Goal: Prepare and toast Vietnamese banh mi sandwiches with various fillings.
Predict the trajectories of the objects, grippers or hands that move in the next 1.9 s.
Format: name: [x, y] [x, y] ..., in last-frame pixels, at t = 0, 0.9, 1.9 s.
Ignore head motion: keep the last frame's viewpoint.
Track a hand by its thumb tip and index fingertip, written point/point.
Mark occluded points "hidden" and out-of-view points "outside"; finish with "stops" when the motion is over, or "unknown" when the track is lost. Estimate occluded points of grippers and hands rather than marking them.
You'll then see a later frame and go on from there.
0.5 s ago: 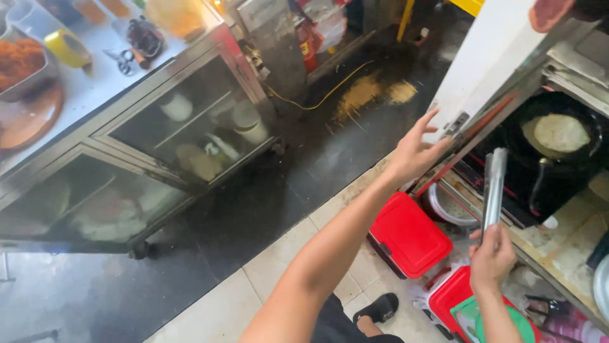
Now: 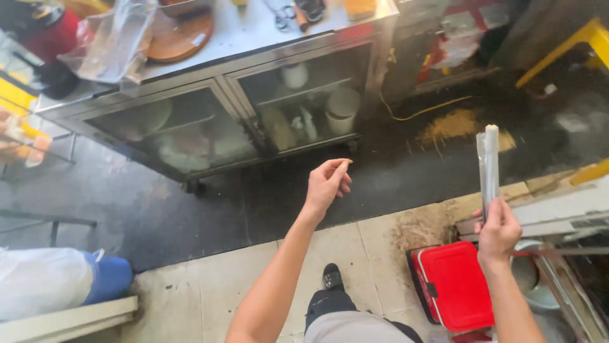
metal tongs: [489, 174] [355, 15] outside
left hand: [345, 165]/[351, 163] [250, 62]/[259, 66] [142, 0]/[153, 4]
right hand: [496, 201]/[484, 205] [370, 30]/[363, 30] outside

